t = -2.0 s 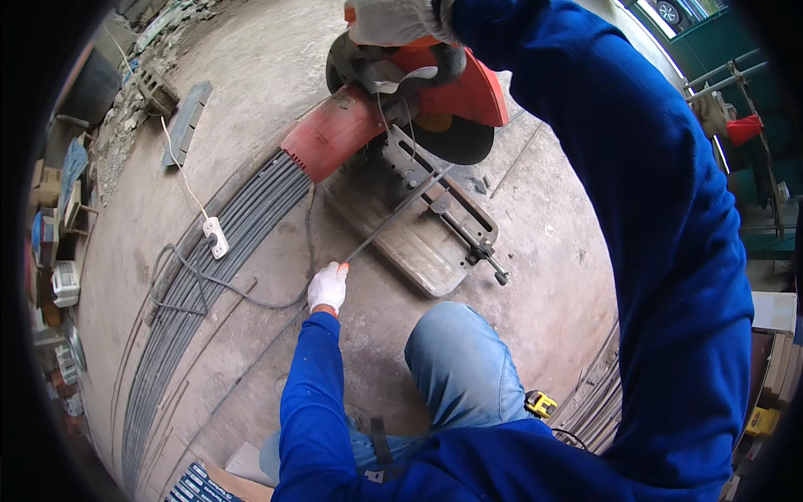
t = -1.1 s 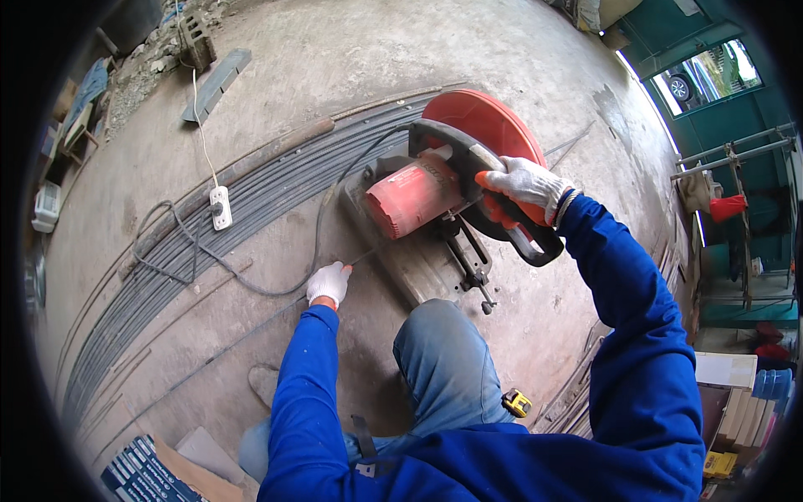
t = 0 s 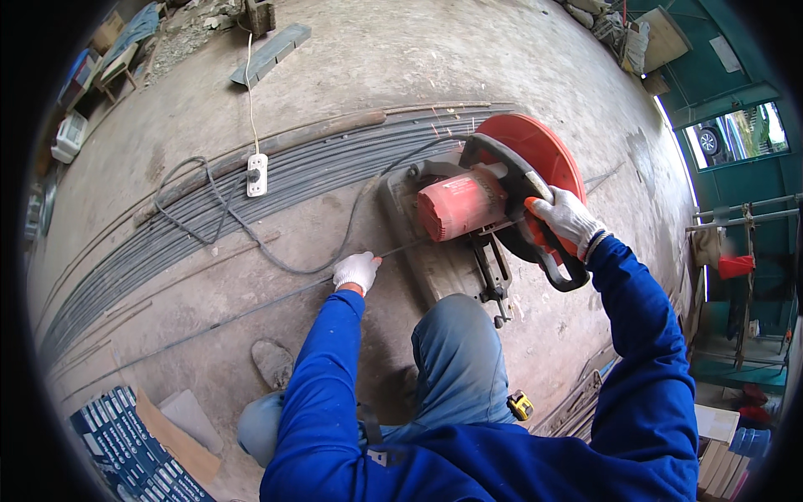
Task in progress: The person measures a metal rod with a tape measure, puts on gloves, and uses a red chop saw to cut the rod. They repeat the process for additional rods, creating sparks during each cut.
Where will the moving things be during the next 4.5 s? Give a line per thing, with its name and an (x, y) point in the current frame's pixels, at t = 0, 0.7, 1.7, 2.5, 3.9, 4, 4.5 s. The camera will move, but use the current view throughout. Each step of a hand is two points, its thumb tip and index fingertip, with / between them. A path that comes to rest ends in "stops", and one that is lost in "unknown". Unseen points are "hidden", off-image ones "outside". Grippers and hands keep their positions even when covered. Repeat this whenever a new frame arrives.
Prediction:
long steel rebar rod: (329, 280) (329, 280) (312, 286) (304, 287) stops
left hand: (378, 259)/(367, 262) (378, 260)/(367, 263) (373, 262)/(356, 254) (255, 175)/(251, 178) (249, 170)/(245, 171) (249, 165)/(239, 166) (240, 259)/(233, 274)

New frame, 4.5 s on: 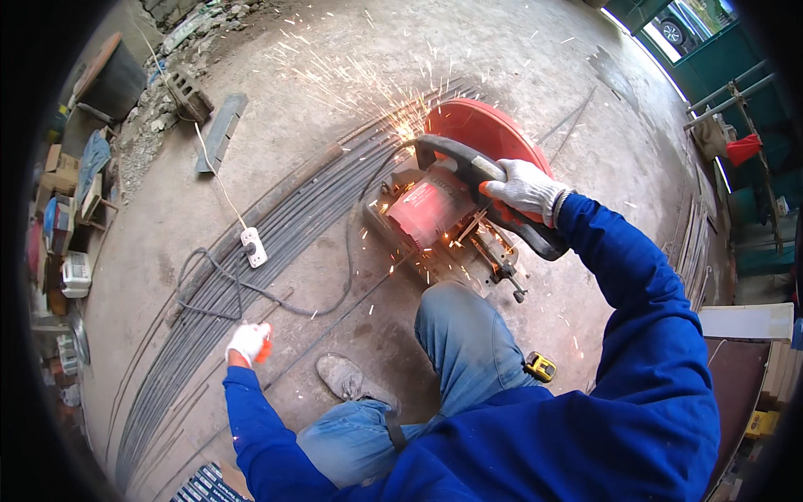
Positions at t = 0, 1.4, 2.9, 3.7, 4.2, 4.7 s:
red chop saw: (467, 188) (454, 174) (446, 168) stops
left hand: (266, 324)/(266, 337) (250, 264)/(238, 258) (263, 260)/(252, 255) (259, 257)/(252, 251) (262, 264)/(250, 253) (251, 269)/(247, 267)
right hand: (482, 189)/(487, 188) (480, 157)/(487, 162) stops

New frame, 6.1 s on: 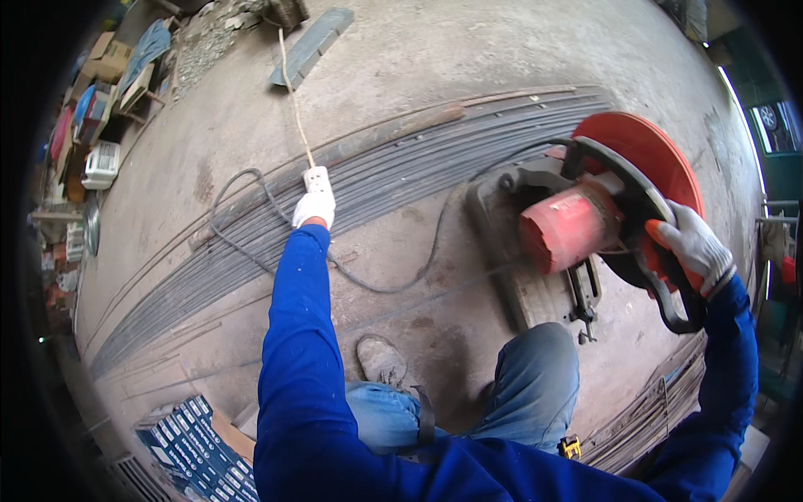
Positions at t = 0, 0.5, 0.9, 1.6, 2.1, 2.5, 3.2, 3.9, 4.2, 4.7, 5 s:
red chop saw: (612, 213) (599, 196) (596, 203) (602, 213) (604, 216) (608, 210) (610, 207) (610, 207) (612, 210) (607, 197) (610, 184)
long steel rebar rod: (395, 310) (395, 310) (395, 310) (426, 298) (427, 297) (429, 296) (381, 316) (381, 313) (379, 313) (372, 314) (367, 311)
left hand: (327, 187)/(318, 197) (348, 244)/(330, 228) (419, 295)/(405, 284) (420, 289)/(411, 289) (423, 290)/(412, 289) (427, 291)/(417, 291) (429, 290)/(421, 287) (430, 290)/(420, 288) (431, 289)/(421, 287) (423, 291)/(411, 290) (420, 290)/(407, 288)
right hand: (653, 225)/(649, 227) (639, 201)/(635, 208) (637, 223)/(634, 226) (638, 239)/(637, 245) (639, 241)/(639, 246) (642, 238)/(642, 239) (650, 232)/(649, 234) (652, 233)/(650, 229) (647, 248)/(646, 241) (653, 225)/(664, 208) (686, 216)/(693, 201)

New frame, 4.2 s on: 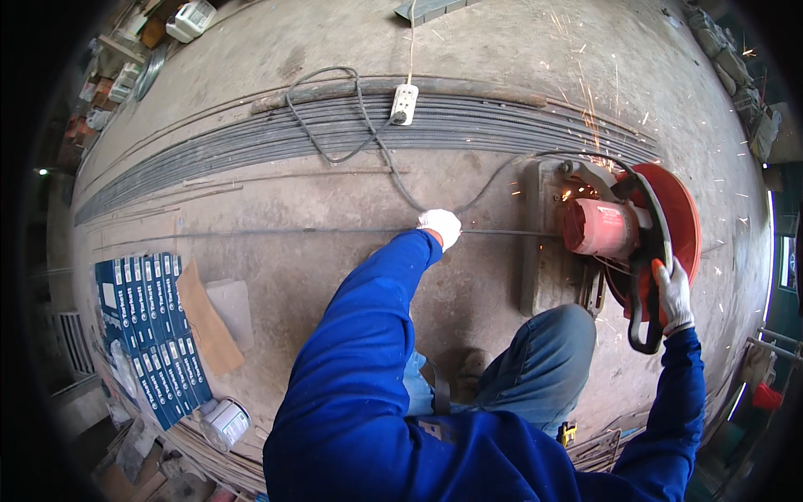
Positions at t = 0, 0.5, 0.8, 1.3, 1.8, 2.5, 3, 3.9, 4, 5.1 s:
red chop saw: (634, 232) (635, 214) (643, 199) (649, 187) stops
long steel rebar rod: (408, 231) (412, 231) (409, 228) (413, 229) (412, 228) (389, 230) (469, 232) (486, 227) (484, 227) (515, 230)
short steel rebar piece: hidden hidden hidden hidden (687, 260) (670, 283) (648, 318) (655, 311) (654, 309) (660, 271)
left hand: (459, 234)/(449, 230) (452, 233)/(440, 229) (449, 231)/(437, 226) (446, 230)/(435, 225) (442, 230)/(430, 226) (403, 234)/(395, 222) (487, 220)/(480, 203) (461, 230)/(452, 225) (459, 228)/(449, 227) (501, 231)/(494, 230)
right hand: (657, 261)/(656, 259) (669, 232)/(680, 229) (697, 227)/(704, 224) (717, 173)/(719, 168) (643, 282)/(636, 280) (639, 292)/(635, 285) (612, 337)/(606, 326) (622, 314)/(617, 307) (619, 311)/(614, 304) (628, 266)/(622, 264)

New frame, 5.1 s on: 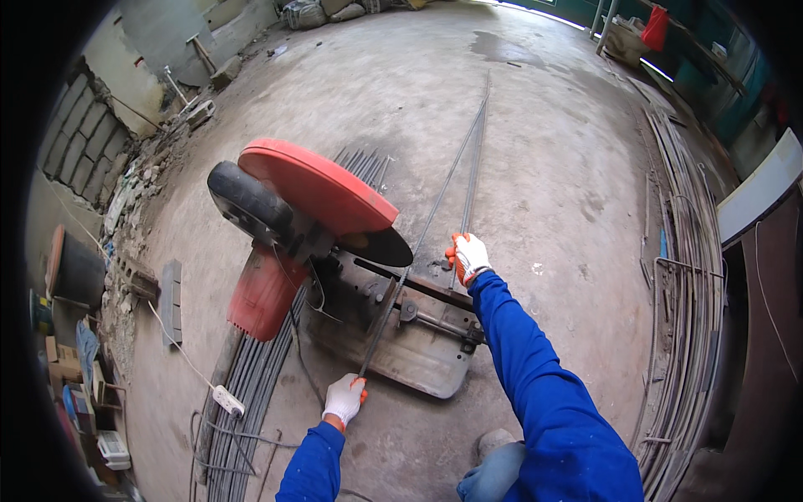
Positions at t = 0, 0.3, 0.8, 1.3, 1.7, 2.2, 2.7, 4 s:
short steel rebar piece: (473, 188) (470, 189) (472, 185) (461, 190) (460, 183) (457, 187) (458, 185) (448, 188)
right hand: (455, 234)/(452, 239) (456, 229)/(450, 232) (451, 225)/(447, 227) (438, 225)/(435, 229) (434, 229)/(430, 234) (435, 231)/(430, 237) (435, 227)/(431, 233) (426, 228)/(424, 227)

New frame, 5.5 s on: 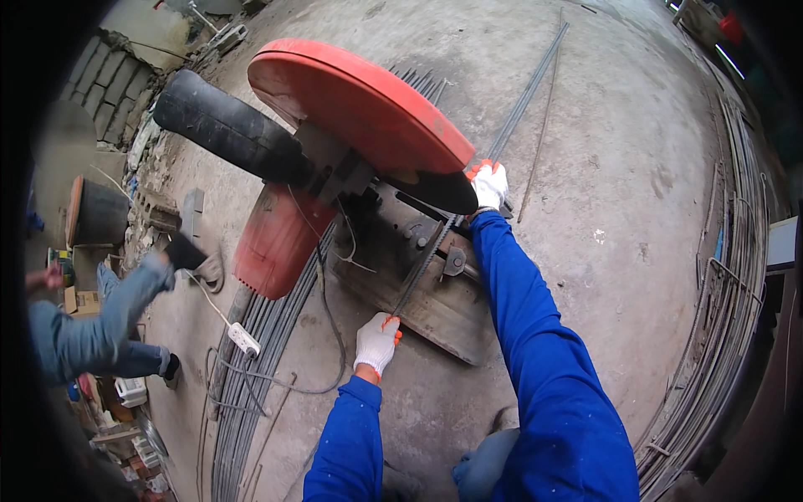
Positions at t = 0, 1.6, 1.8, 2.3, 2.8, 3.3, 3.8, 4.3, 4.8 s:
red chop saw: (329, 178) (373, 147) (378, 114) (382, 162) (420, 181) (430, 185) (416, 186) (423, 176) (413, 185)
long steel rebar rod: (397, 311) (362, 388) (373, 373) (384, 352) (384, 351) (384, 352) (378, 359) stops
short steel rebar piece: (512, 125) (442, 336) (442, 336) (442, 336) (442, 336) (442, 336) hidden hidden hidden
left hand: (396, 319)/(396, 323) (419, 296)/(414, 300) (415, 296)/(413, 301) (410, 302)/(410, 307) (412, 302)/(410, 308) (413, 301)/(411, 306) (415, 295)/(413, 298) (416, 291)/(415, 293) (417, 290)/(415, 291)
right hand: (485, 162)/(484, 161) (307, 59)/(319, 46) (311, 54)/(325, 53) (320, 151)/(353, 149) (399, 188)/(421, 176) (435, 193)/(453, 180) (443, 161)/(456, 163) (458, 139)/(465, 127) (446, 144)/(448, 142)

